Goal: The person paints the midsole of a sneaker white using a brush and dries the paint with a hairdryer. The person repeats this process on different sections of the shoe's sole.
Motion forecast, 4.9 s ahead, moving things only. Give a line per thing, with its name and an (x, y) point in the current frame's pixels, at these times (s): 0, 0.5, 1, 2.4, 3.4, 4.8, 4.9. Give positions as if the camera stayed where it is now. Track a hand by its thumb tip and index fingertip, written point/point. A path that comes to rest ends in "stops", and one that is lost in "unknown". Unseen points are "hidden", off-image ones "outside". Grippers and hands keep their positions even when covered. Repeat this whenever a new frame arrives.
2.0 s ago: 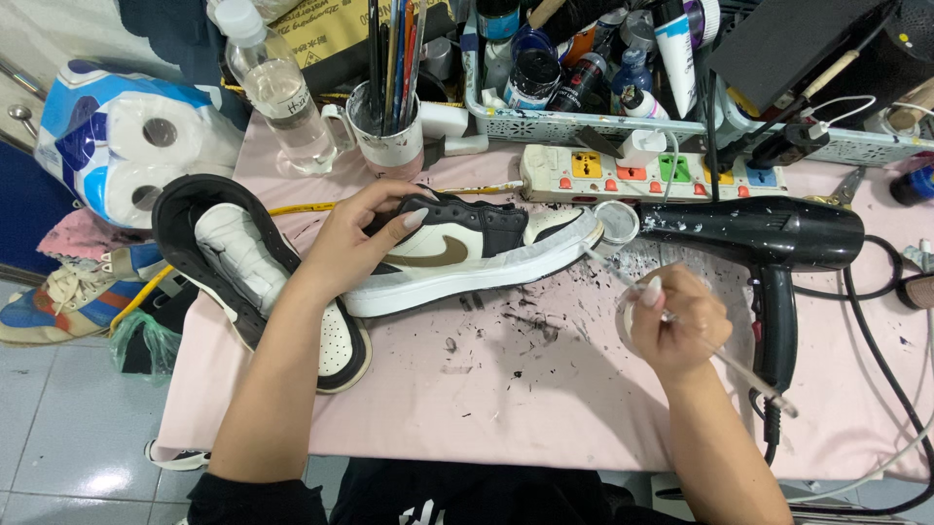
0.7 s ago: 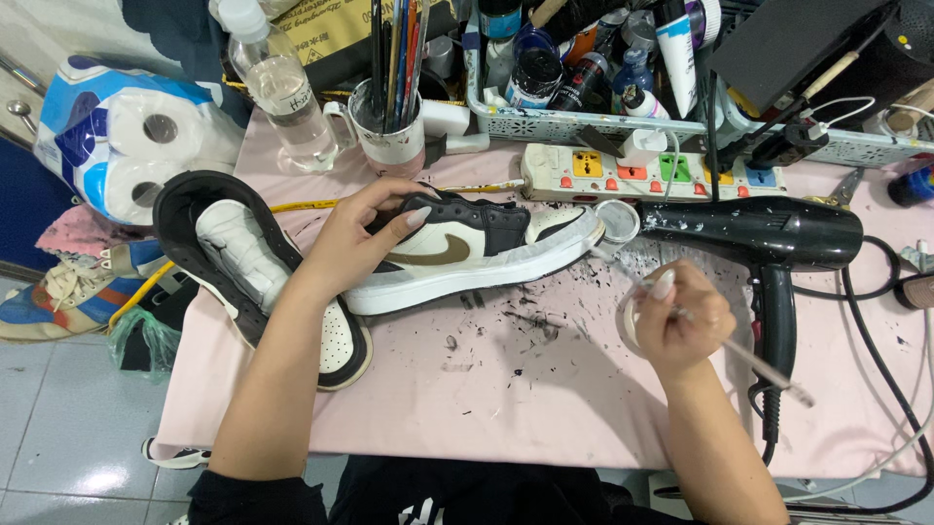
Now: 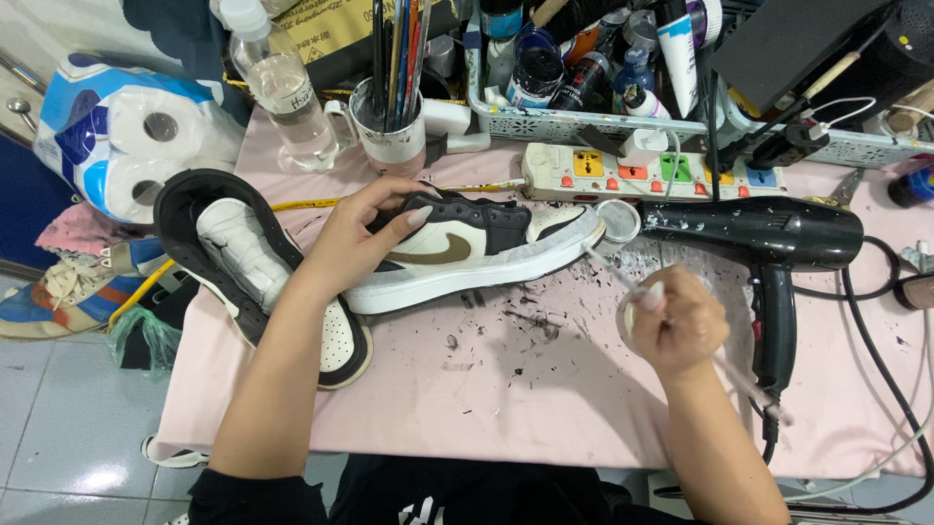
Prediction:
thin silver paintbrush: (686, 330) (720, 302) (669, 343) (690, 342) (681, 340) (710, 292) (726, 276)
right hand: (648, 288)/(666, 307) (682, 265)/(690, 281) (624, 301)/(646, 310) (647, 306)/(662, 306) (636, 304)/(652, 309) (675, 266)/(686, 276) (676, 252)/(690, 266)

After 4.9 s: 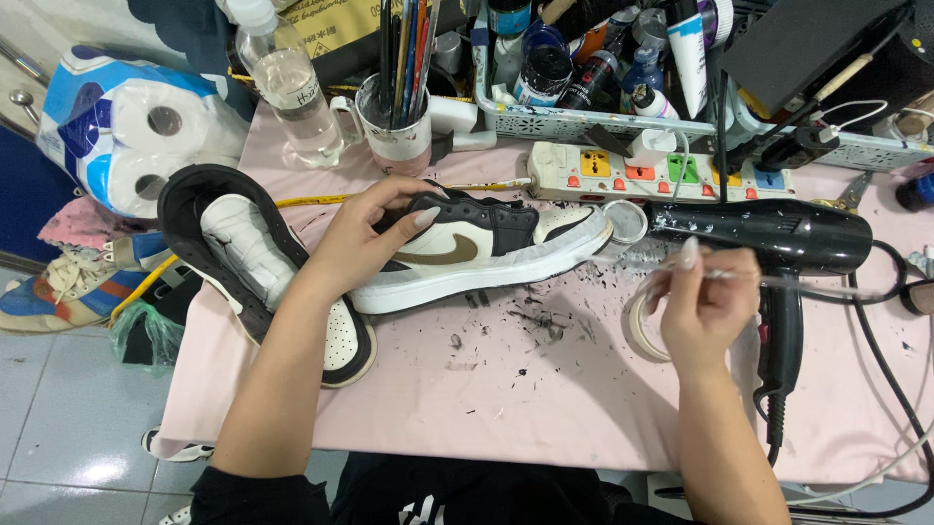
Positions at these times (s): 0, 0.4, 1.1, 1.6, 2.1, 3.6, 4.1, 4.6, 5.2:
thin silver paintbrush: (737, 277) (721, 270) (702, 291) (662, 313) (706, 294) (753, 292) (740, 270) (688, 332) (694, 335)
right hand: (687, 252)/(700, 266) (675, 252)/(686, 262) (658, 261)/(663, 279) (616, 285)/(632, 296) (659, 263)/(662, 276) (719, 255)/(725, 268) (705, 246)/(713, 260) (646, 289)/(660, 299) (649, 285)/(663, 297)

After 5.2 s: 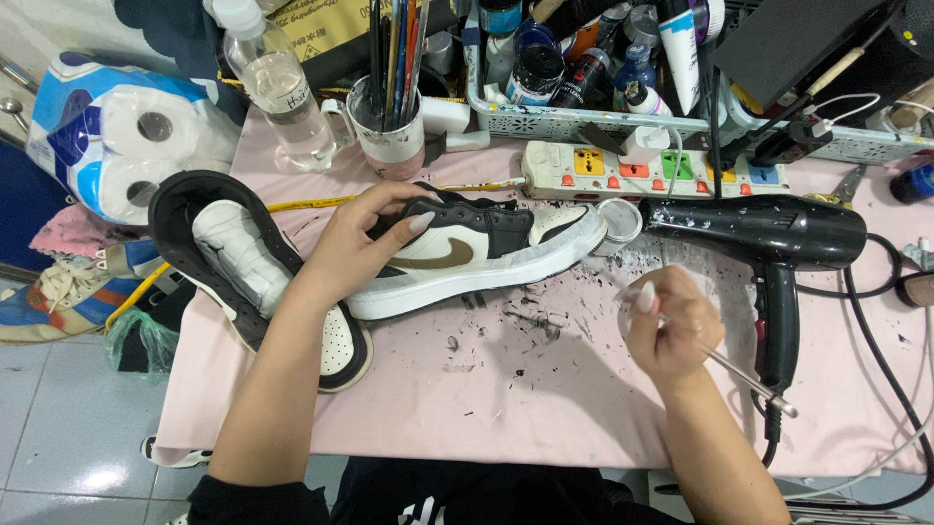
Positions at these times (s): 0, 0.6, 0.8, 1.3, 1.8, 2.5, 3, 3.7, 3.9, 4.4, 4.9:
black and white sneaker with brown swoosh: (467, 257) (469, 257) (471, 262) (466, 254) (465, 257) (461, 257) (457, 254) (427, 246) (437, 251) (444, 249) (410, 240)
thin silver paintbrush: (689, 335) (787, 250) (801, 240) (653, 377) (590, 498) stops
black hair dryer: (771, 235) (771, 235) (771, 235) (771, 235) (779, 226) (817, 252) (813, 264) (538, 343) (635, 315) (655, 311) (496, 343)
left hand: (424, 225)/(429, 198) (427, 227)/(430, 199) (429, 234)/(432, 205) (423, 219)/(429, 195) (424, 218)/(425, 192) (424, 220)/(427, 195) (422, 218)/(428, 192) (419, 215)/(425, 187) (418, 211)/(424, 184) (424, 214)/(418, 189) (422, 205)/(417, 187)
right hand: (643, 286)/(658, 297) (757, 227)/(755, 242) (769, 219)/(764, 235) (640, 335)/(636, 315) (762, 292)/(788, 281) (811, 340)/(866, 316) (821, 340)/(859, 317) (645, 338)/(665, 351) (702, 327)/(712, 343) (700, 332)/(722, 340) (584, 337)/(621, 347)

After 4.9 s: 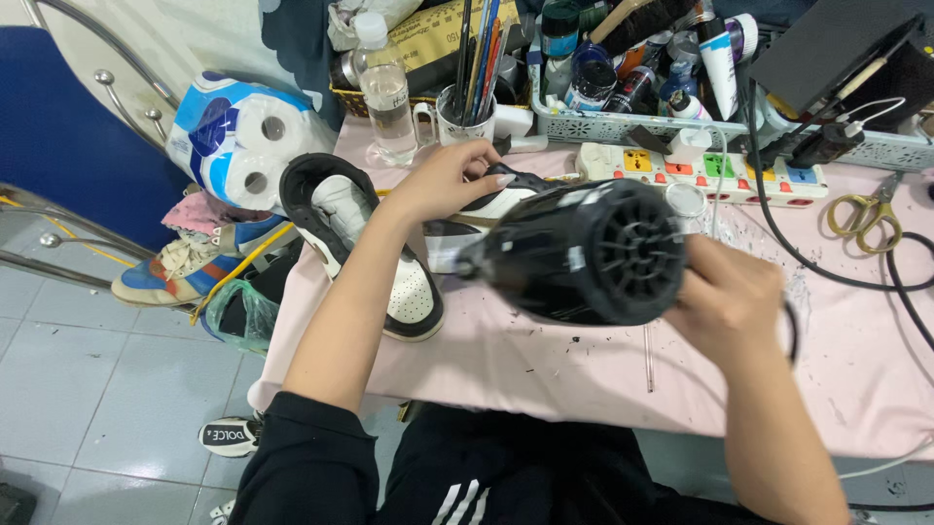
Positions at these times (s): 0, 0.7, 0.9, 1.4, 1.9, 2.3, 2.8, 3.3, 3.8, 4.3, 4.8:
black and white sneaker with brown swoosh: (485, 216) (510, 217) (497, 214) (520, 219) (522, 218) (524, 220) (482, 217) (502, 214) (525, 222) (530, 222) (537, 232)
black hair dryer: (581, 254) (639, 237) (619, 235) (770, 207) (770, 184) (869, 162) (607, 206) (662, 190) (858, 168) (900, 208) (829, 237)
right hand: (638, 279)/(671, 280) (685, 271)/(706, 270) (677, 277)/(708, 277) (781, 270)/(818, 245) (803, 264)/(832, 221) (869, 261)/(909, 221) (661, 266)/(671, 227) (710, 260)/(729, 221) (860, 261)/(901, 234) (867, 285)/(901, 283) (789, 274)/(825, 266)

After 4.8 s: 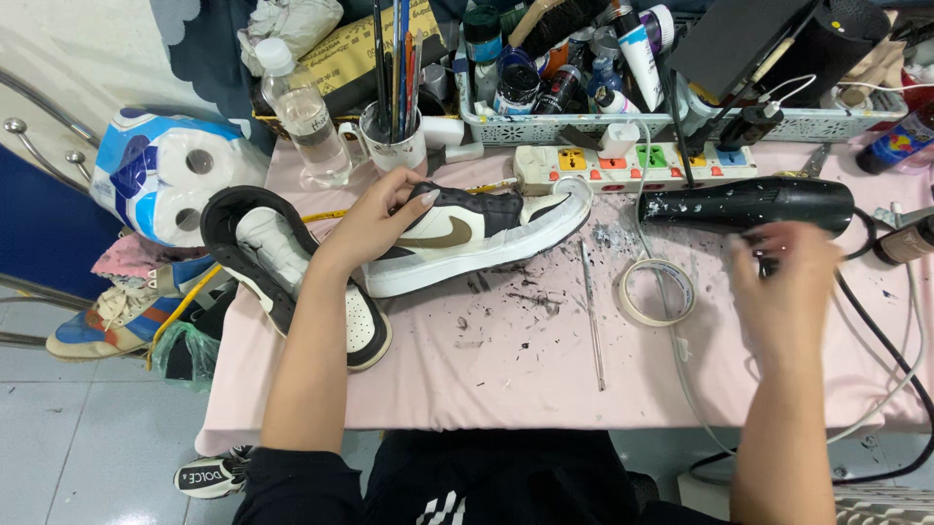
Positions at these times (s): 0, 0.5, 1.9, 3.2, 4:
black and white sneaker with brown swoosh: (474, 238) (470, 238) (439, 175) (462, 196) (477, 200)
thin silver paintbrush: (593, 315) (591, 307) (646, 182) (626, 189) (656, 186)
small jar of white paint: (574, 194) (574, 194) (574, 194) (573, 216) (591, 232)
left hand: (431, 199)/(427, 193) (433, 202)/(428, 201) (390, 222)/(402, 229) (424, 218)/(430, 226) (476, 290)/(458, 271)
right hand: (728, 250)/(761, 239) (587, 311)/(608, 291) (649, 191)/(643, 206) (575, 244)/(614, 213) (603, 203)/(636, 212)

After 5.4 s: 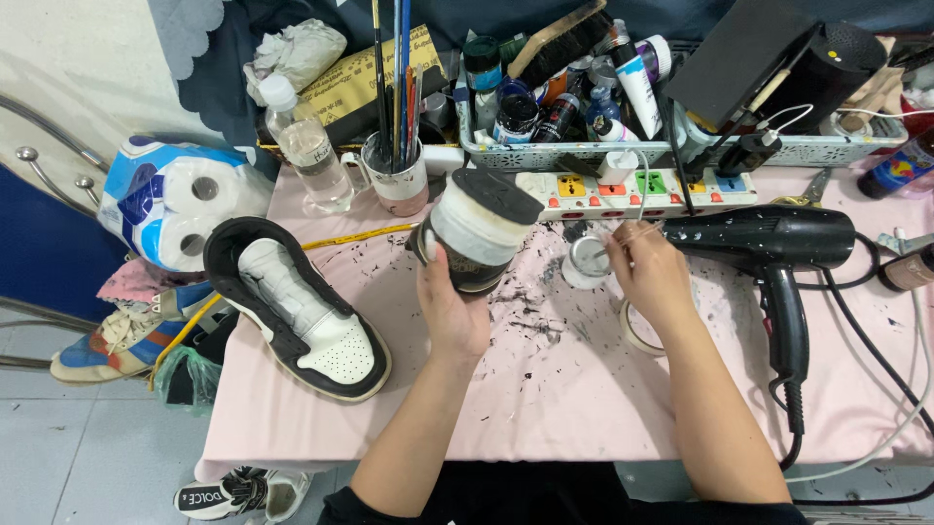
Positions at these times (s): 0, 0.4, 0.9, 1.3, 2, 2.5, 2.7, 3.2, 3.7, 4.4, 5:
black and white sneaker with brown swoosh: (474, 229) (479, 230) (506, 236) (533, 247) stops
thin silver paintbrush: (630, 236) (637, 234) (704, 232) (697, 318) (724, 358) (709, 369) (688, 380) (684, 375) (682, 380) (702, 377) (721, 377)
left hand: (430, 248)/(443, 215) (445, 249)/(455, 218) (494, 274)/(477, 232) (545, 297)/(517, 265) (565, 299)/(529, 266) (570, 301)/(528, 270) (570, 303)/(533, 268) (572, 303)/(538, 270) (573, 304)/(544, 269) (571, 305)/(535, 269) (571, 304)/(532, 271)
right hand: (605, 238)/(617, 241) (612, 235)/(623, 239) (694, 216)/(684, 225) (725, 319)/(745, 328) (687, 315)/(723, 332) (669, 319)/(705, 334) (632, 318)/(667, 330) (625, 304)/(656, 317) (611, 296)/(638, 308) (643, 309)/(680, 321) (665, 315)/(703, 332)

